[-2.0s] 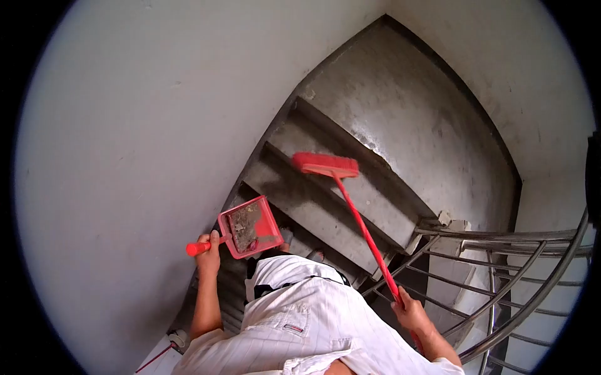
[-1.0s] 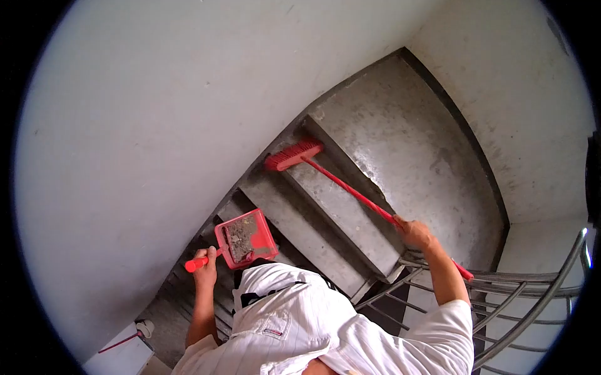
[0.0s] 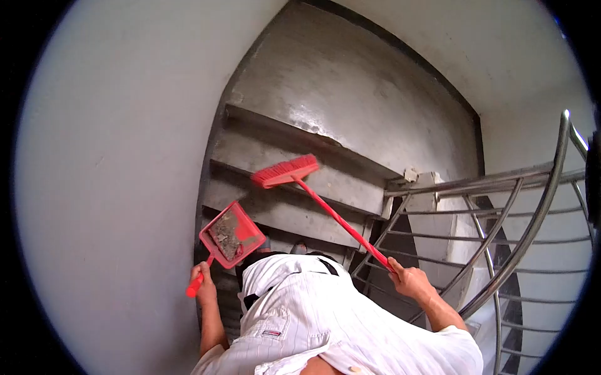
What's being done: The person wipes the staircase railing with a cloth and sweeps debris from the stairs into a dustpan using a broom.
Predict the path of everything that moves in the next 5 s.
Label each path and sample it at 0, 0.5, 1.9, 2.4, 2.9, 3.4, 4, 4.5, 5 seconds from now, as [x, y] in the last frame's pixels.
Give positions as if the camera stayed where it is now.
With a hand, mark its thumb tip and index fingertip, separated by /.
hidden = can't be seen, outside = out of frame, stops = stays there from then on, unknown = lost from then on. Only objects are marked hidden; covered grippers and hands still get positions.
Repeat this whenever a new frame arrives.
red broom: [333, 215] [362, 222] [398, 230] [397, 233] [365, 263] [339, 229] [298, 203] [270, 172] [274, 185]
red long-handled dustpan: [230, 236] [243, 235] [276, 240] [272, 237] [263, 232] [247, 232] [231, 226] [232, 221] [232, 228]
left hand: [203, 264]/[205, 268] [207, 263]/[209, 267] [237, 256]/[235, 261] [232, 255]/[231, 260] [224, 254]/[224, 258] [212, 262]/[213, 267] [204, 256]/[209, 260] [202, 250]/[207, 253] [210, 262]/[215, 262]
right hand: [391, 273]/[391, 255] [400, 282]/[401, 266] [415, 278]/[417, 268] [408, 287]/[412, 276] [379, 327]/[385, 312] [367, 295]/[371, 276] [360, 251]/[353, 233] [311, 180]/[299, 172] [318, 201]/[313, 190]

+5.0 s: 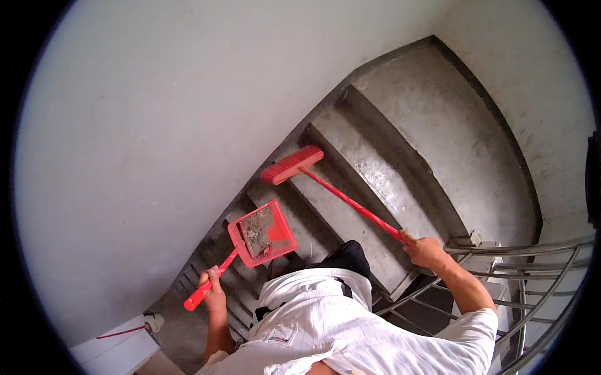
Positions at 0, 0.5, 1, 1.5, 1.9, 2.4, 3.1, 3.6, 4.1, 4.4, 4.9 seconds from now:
red broom: [347, 200] [355, 215] [359, 257] [390, 307] [397, 315] [407, 321] [414, 328] [403, 331] [399, 336] [409, 336] [407, 341]
red long-handled dustpan: [260, 234] [262, 235] [270, 245] [284, 257] [317, 285] [343, 294] [363, 303] [364, 303] [362, 299] [367, 304] [376, 306]
left hand: [207, 269]/[213, 272] [211, 260]/[217, 262] [217, 252]/[218, 257] [250, 278]/[242, 277] [273, 304]/[277, 302] [305, 319]/[314, 318] [336, 333]/[345, 331] [344, 338]/[351, 335] [345, 343]/[352, 342] [353, 346]/[358, 346] [361, 352]/[369, 353]
right hand: [402, 245]/[398, 227] [394, 268]/[396, 254] [384, 324]/[392, 305] [398, 364]/[405, 351] [399, 369]/[407, 354] [405, 370]/[412, 359] outside/[409, 369] outside/[397, 372] outside/[389, 373] outside outside

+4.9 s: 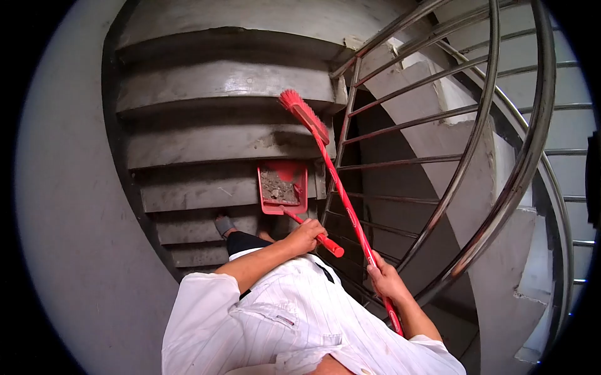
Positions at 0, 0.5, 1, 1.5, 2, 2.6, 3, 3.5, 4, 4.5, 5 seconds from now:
red broom: [345, 198] [342, 205] [329, 213] [317, 187] [314, 194] [341, 197] [305, 230] [304, 201] [320, 198] [288, 233] [181, 188]
red long-handled dustpan: [283, 190] [285, 191] [284, 193] [266, 197] [253, 200] [253, 199] [253, 202] [249, 202] [249, 202] [243, 207] [226, 217]
left hand: [317, 240]/[324, 236] [319, 238]/[328, 234] [316, 237]/[322, 233] [306, 239]/[311, 234] [295, 241]/[298, 236] [299, 239]/[302, 235] [297, 237]/[298, 234] [291, 240]/[295, 236] [291, 239]/[293, 236] [284, 248]/[286, 243] [264, 261]/[265, 257]
right hand: [369, 270]/[371, 253] [369, 286]/[374, 270] [369, 300]/[372, 280] [364, 249]/[361, 225] [374, 253]/[364, 230] [373, 254]/[374, 233] [361, 304]/[361, 279] [344, 263]/[342, 238] [358, 267]/[357, 241] [353, 312]/[350, 286] [244, 211]/[218, 194]

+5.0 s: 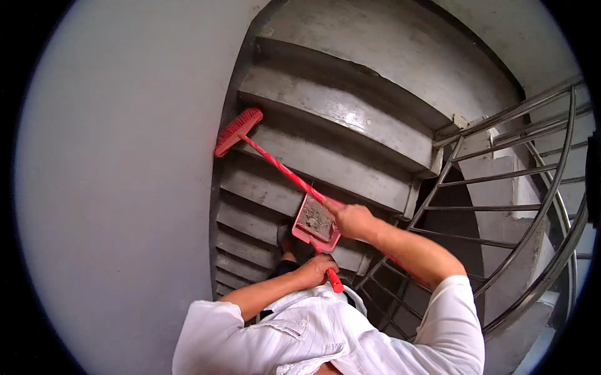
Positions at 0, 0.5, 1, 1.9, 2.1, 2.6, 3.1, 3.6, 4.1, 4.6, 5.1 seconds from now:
red broom: [296, 179] [339, 189] [389, 256] [352, 240] [333, 220] [275, 197] [259, 194] [254, 215] [252, 206] [252, 216] [295, 236]
red long-handled dustpan: [317, 223] [314, 219] [345, 223] [321, 224] [293, 226] [248, 239] [226, 259] [211, 254] [217, 261] stops
left hand: [330, 276]/[335, 272] [326, 270]/[330, 264] [340, 272]/[344, 269] [327, 273]/[330, 268] [306, 274]/[305, 269] [260, 282]/[260, 281] [235, 292]/[234, 291] [217, 285]/[216, 285] [225, 287]/[223, 287] stops
right hand: [344, 224]/[328, 200] [384, 240]/[378, 221] [400, 331]/[408, 313] [381, 341]/[389, 321] [392, 313]/[393, 288] [337, 209]/[321, 197] [306, 207]/[297, 197] [312, 249]/[303, 234] [313, 239]/[304, 225] [301, 246]/[294, 233] [338, 279]/[337, 264]

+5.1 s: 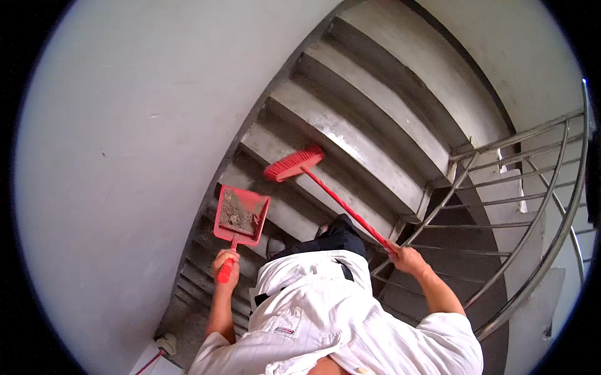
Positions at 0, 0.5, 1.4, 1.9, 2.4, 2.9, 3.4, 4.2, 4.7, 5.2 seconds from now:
red broom: [344, 205] [393, 254] [419, 272] [418, 281] [418, 281] [421, 285] [420, 283] [404, 289] [412, 266] [399, 285]
red long-handled dustpan: [240, 217] [278, 224] [349, 245] [359, 257] [363, 260] [365, 257] [366, 256] [370, 252] [365, 250] [351, 248]
left hand: [234, 261]/[235, 260] [251, 272]/[254, 273] [318, 286]/[322, 285] [337, 292]/[342, 290] [347, 296]/[353, 293] [358, 298]/[362, 294] [369, 300]/[376, 299] [379, 299]/[386, 298] [373, 300]/[379, 298] [369, 297]/[373, 294]
right hand: [391, 256]/[388, 240] [425, 313]/[424, 298] [426, 323]/[429, 312] [421, 328]/[424, 316] [415, 327]/[421, 314] [418, 330]/[421, 317] [419, 325]/[423, 312] [414, 335]/[415, 323] [426, 314]/[427, 296] [429, 341]/[427, 321]

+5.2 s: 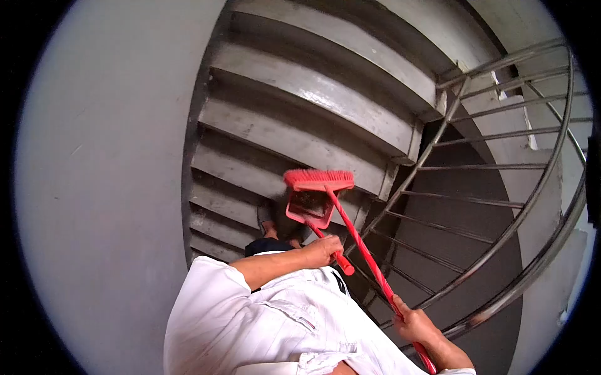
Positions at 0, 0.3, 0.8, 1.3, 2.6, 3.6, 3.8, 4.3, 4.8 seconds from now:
red broom: [362, 246] [310, 191] [310, 176] [382, 241] [393, 253] [345, 203] [347, 203] [358, 207] [347, 199]
red long-handled dustpan: [310, 204] [299, 203] [293, 201] [326, 207] [359, 218] [260, 202] [245, 207] [264, 145] [310, 105]
left hand: [337, 258]/[340, 255] [322, 259]/[328, 255] [307, 250]/[310, 247] [325, 254]/[326, 253] [355, 263]/[358, 260] [275, 263]/[273, 261] [264, 275]/[262, 274] [292, 281]/[291, 281] [288, 210]/[289, 210]
right hand: [398, 319]/[399, 293] [363, 252]/[353, 225] [339, 222]/[332, 196] [388, 298]/[396, 278] [389, 314]/[398, 296] [372, 263]/[375, 247] [371, 252]/[367, 247] [372, 250]/[374, 253] [363, 249]/[362, 252]

